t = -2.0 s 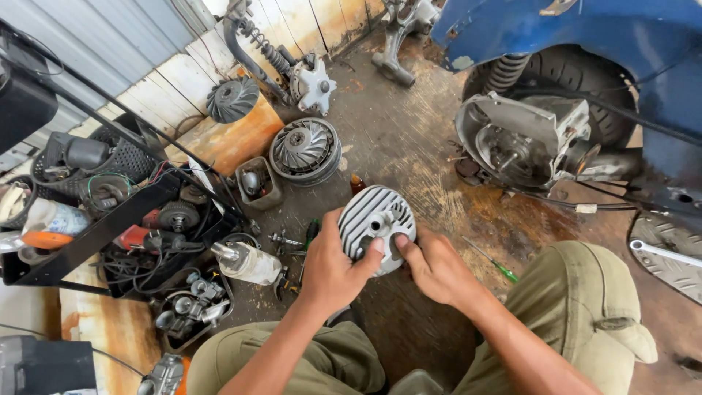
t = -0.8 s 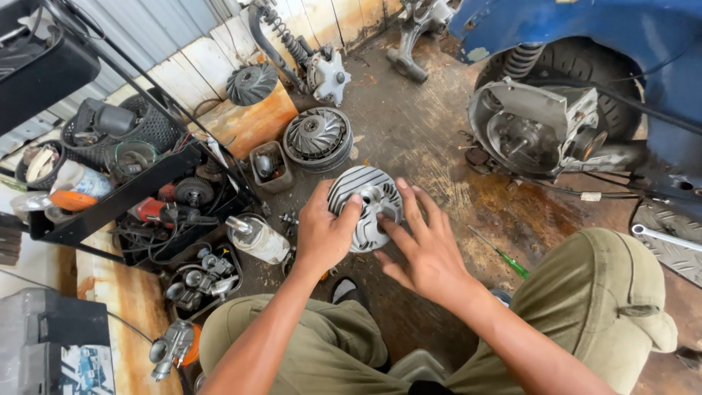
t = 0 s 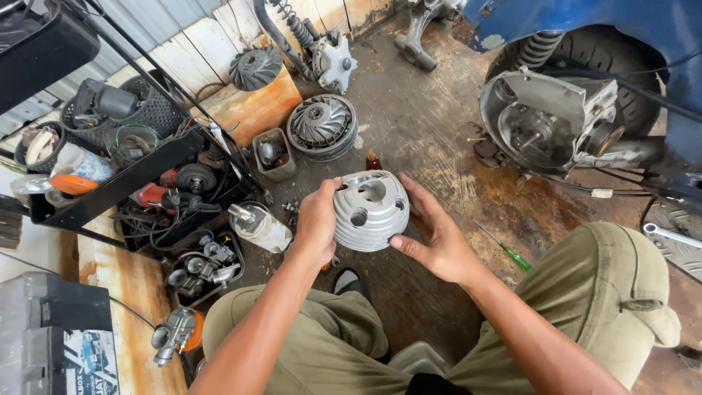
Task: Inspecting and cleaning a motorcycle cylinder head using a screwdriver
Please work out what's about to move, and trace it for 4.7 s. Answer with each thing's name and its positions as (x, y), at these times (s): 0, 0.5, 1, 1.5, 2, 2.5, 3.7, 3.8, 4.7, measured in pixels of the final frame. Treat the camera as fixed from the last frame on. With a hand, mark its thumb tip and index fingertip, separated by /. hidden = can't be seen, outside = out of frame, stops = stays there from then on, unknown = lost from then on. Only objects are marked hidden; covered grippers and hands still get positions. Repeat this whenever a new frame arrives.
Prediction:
round finned silver cylinder head: (369, 211) (374, 207) (368, 192) (367, 195) (374, 201) stops
left hand: (342, 175)/(352, 189) (343, 176)/(351, 185) (343, 178)/(338, 173) (338, 182)/(342, 172) (345, 190)/(352, 173) (354, 202)/(350, 175) (378, 226)/(368, 195) (378, 227)/(368, 197) (376, 228)/(368, 201)
right hand: (387, 245)/(400, 179) (386, 240)/(403, 174) (401, 228)/(385, 201) (422, 212)/(388, 194) (415, 219)/(396, 193) (394, 239)/(403, 211) (395, 248)/(382, 229) (394, 249)/(382, 228) (392, 251)/(375, 234)

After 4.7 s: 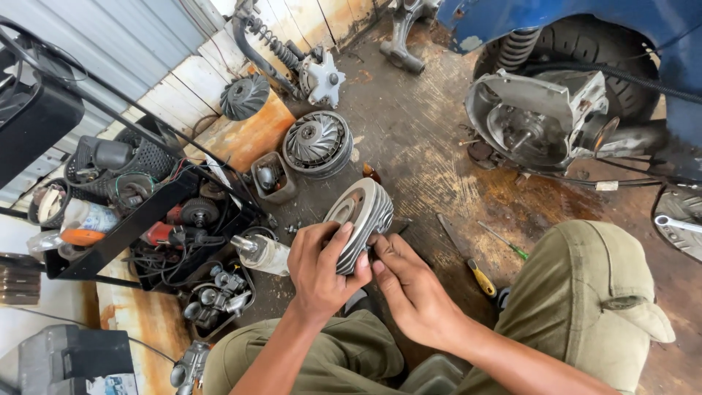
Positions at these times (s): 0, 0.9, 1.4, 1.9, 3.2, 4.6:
round finned silver cylinder head: (359, 223) (371, 231) (379, 238) (379, 238) (377, 248) (382, 240)
left hand: (363, 247)/(347, 224) (361, 254)/(339, 227) (390, 272)/(381, 235) (384, 268)/(387, 241) (364, 218)/(368, 221) (375, 228)/(362, 194)
right hand: (378, 270)/(362, 254) (400, 228)/(386, 183) (403, 224)/(381, 188) (401, 223)/(383, 191) (386, 223)/(377, 206) (400, 220)/(389, 195)

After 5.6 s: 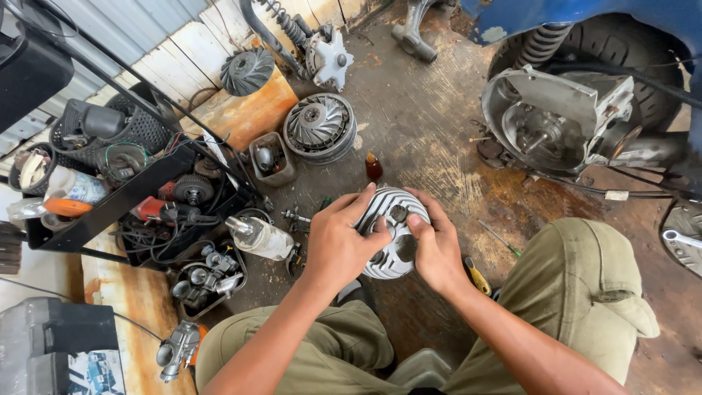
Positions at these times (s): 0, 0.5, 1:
round finned silver cylinder head: (389, 233) (387, 231) (392, 252)
left hand: (381, 220)/(376, 185) (379, 223)/(375, 181) (370, 238)/(386, 195)
right hand: (410, 219)/(402, 189) (408, 218)/(402, 189) (404, 218)/(398, 205)

